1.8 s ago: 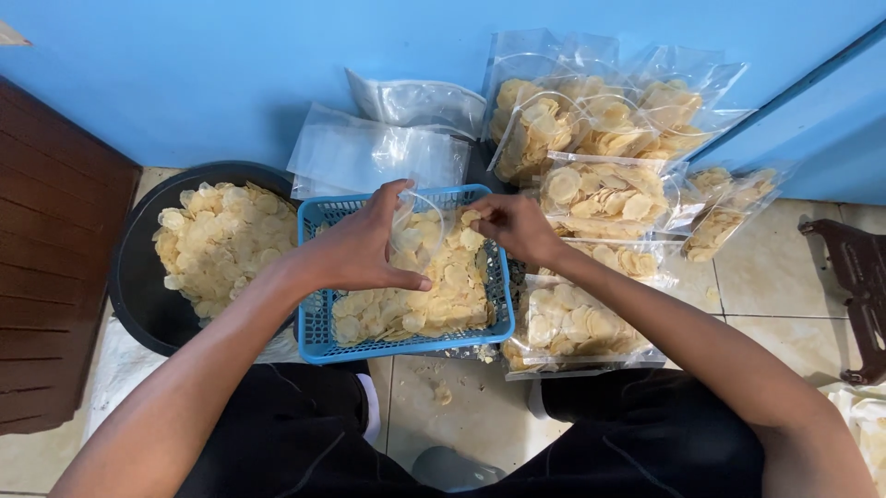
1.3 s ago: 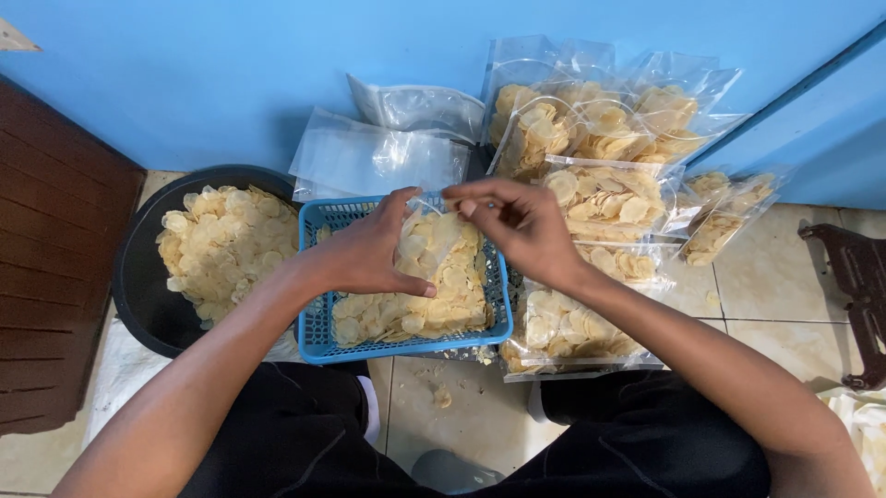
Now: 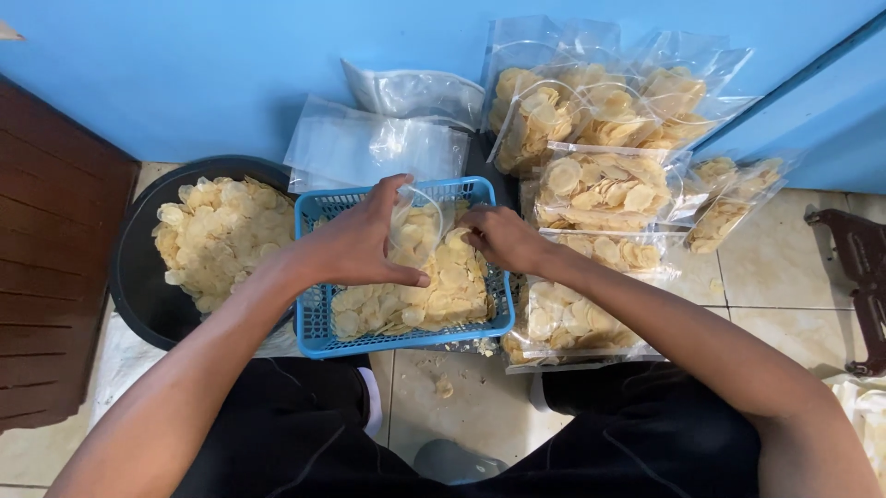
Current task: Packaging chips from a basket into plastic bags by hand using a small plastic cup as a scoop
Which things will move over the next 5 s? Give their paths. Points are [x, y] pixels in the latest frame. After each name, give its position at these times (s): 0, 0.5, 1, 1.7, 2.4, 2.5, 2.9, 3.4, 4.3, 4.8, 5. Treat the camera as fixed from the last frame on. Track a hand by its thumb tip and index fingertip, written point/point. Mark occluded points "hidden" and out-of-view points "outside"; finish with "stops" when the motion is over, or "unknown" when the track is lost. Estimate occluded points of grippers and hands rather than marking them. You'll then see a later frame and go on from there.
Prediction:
left hand: [430, 282]/[410, 174] [433, 285]/[410, 176] [430, 285]/[408, 176] [433, 286]/[410, 176] [433, 288]/[413, 178] [434, 288]/[412, 179] [434, 288]/[410, 177] [432, 286]/[410, 175] [429, 288]/[405, 176] [434, 283]/[406, 172] [420, 289]/[386, 169]
right hand: [462, 231]/[457, 224] [468, 233]/[461, 219] [467, 223]/[460, 212] [468, 260]/[455, 250] [451, 204]/[442, 182] [454, 196]/[442, 175] [453, 257]/[443, 245] [457, 261]/[450, 253] [468, 201]/[462, 189] [435, 237]/[436, 216] [425, 261]/[435, 240]

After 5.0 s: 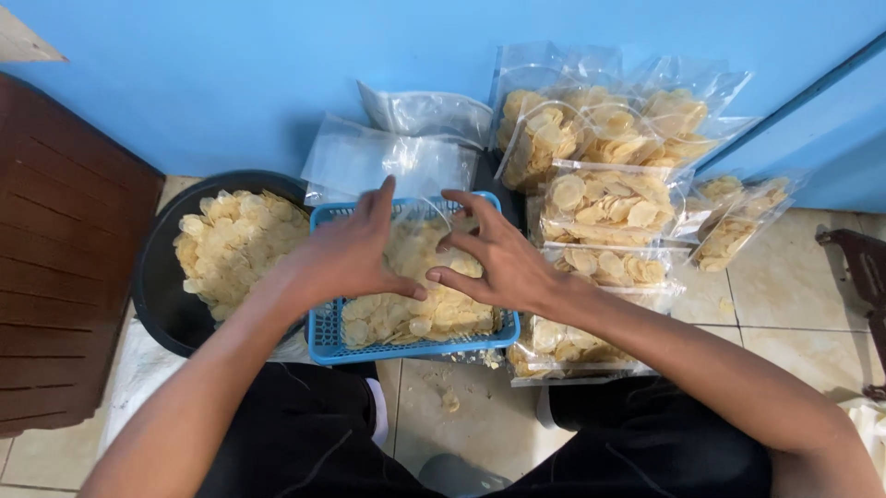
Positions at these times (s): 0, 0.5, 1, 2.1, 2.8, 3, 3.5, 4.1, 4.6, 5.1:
clear plastic zip bag: [419, 245] [415, 249] [419, 248] [418, 250] [401, 243] [398, 246] [389, 245] [420, 250] [427, 252] [395, 244]
left hand: [426, 294]/[397, 181] [573, 429]/[540, 374] [601, 392]/[559, 343] [440, 306]/[410, 178] [404, 276]/[384, 186] [400, 285]/[385, 192] [396, 288]/[371, 181] [423, 294]/[410, 201] [433, 292]/[422, 199] [411, 278]/[378, 177]
right hand: [432, 267]/[441, 248] [442, 256]/[448, 240] [446, 260]/[453, 244] [433, 248]/[419, 218] [462, 284]/[457, 268] [468, 281]/[463, 265] [477, 262]/[474, 248] [475, 225]/[470, 210] [451, 251]/[440, 226] [491, 239]/[484, 229]

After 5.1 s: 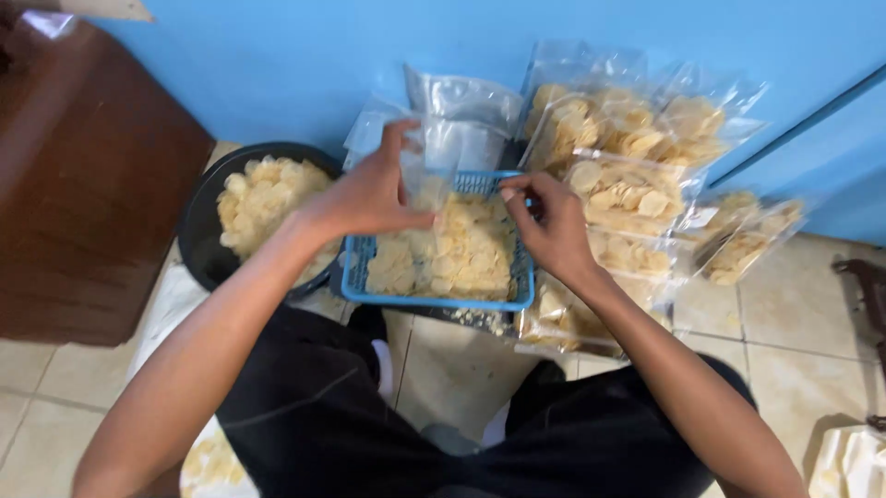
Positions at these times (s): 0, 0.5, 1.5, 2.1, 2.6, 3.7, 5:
clear plastic zip bag: [424, 187] [396, 154] [426, 196] [444, 200] [442, 198] [453, 199] [427, 185]
left hand: [435, 217]/[417, 126] [406, 184]/[368, 102] [435, 238]/[407, 153] [449, 234]/[426, 160] [452, 232]/[422, 155] [476, 243]/[430, 158] [436, 209]/[397, 151]
right hand: [508, 192]/[503, 185] [367, 286]/[359, 256] [503, 231]/[496, 222] [502, 233]/[503, 231] [493, 259]/[492, 245] [490, 188]/[474, 164] [503, 216]/[498, 213]

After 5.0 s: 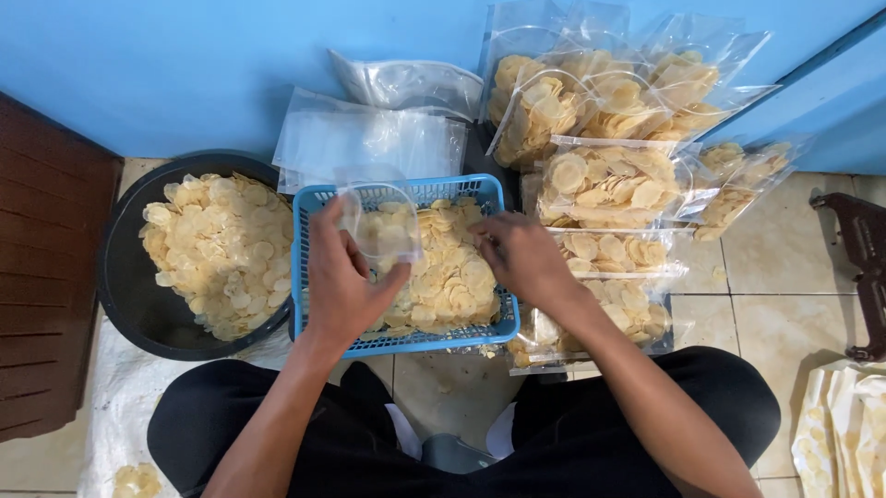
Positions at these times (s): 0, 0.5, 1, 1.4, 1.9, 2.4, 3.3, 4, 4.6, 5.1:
clear plastic zip bag: [383, 230] [400, 237] [413, 243] [428, 246] [411, 242] [403, 242] [408, 240] [408, 244] [417, 242] [409, 238]
left hand: [400, 255]/[338, 194] [410, 268]/[364, 208] [422, 278]/[380, 205] [445, 285]/[393, 205] [432, 280]/[374, 204] [427, 277]/[369, 203] [427, 279]/[370, 206] [429, 278]/[372, 206] [434, 280]/[376, 204] unknown
right hand: [481, 243]/[474, 238] [474, 273]/[477, 262] [492, 231]/[491, 224] [461, 228]/[469, 200] [483, 224]/[471, 221] [475, 262]/[464, 255] [460, 270]/[459, 269] [475, 228]/[471, 229] [420, 272]/[429, 246] [432, 263]/[437, 262]

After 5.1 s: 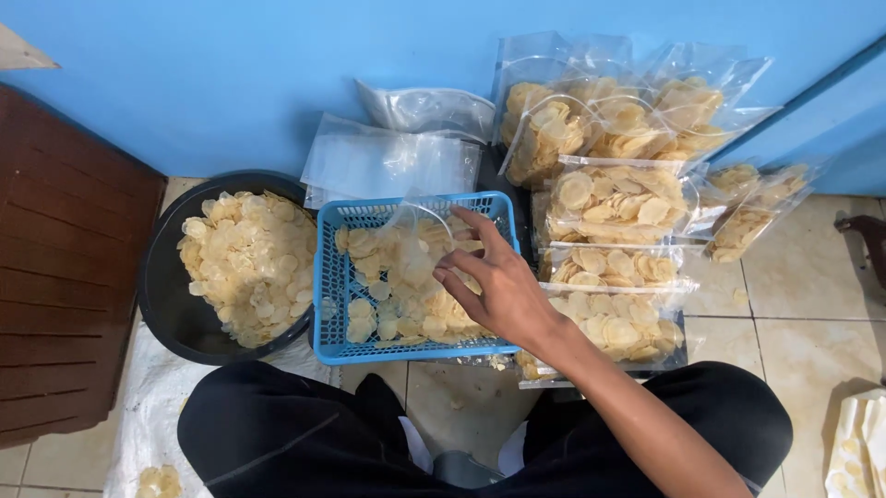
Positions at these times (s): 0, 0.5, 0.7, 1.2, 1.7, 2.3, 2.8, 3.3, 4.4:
right hand: [440, 270]/[446, 270] [449, 272]/[455, 268] [452, 270]/[455, 262] [444, 289]/[420, 266] [476, 280]/[473, 274] [475, 314]/[464, 305] [477, 288]/[475, 274] [464, 249]/[452, 221] [488, 306]/[490, 303]

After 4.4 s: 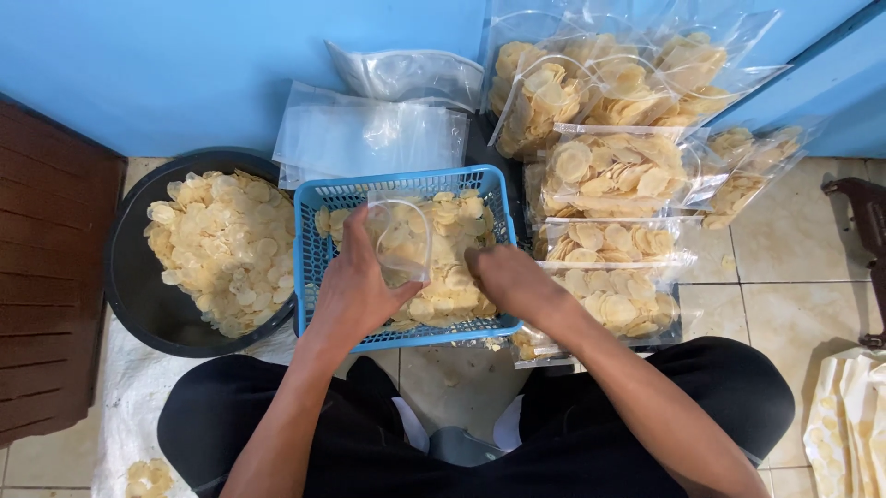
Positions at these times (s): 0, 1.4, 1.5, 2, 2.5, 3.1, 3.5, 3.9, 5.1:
right hand: [482, 286]/[484, 283] [471, 284]/[465, 275] [468, 266]/[462, 248] [437, 232]/[436, 209] [475, 234]/[467, 208] [468, 267]/[461, 263] [474, 228]/[470, 228] [475, 208]/[467, 211] [464, 247]/[459, 237]

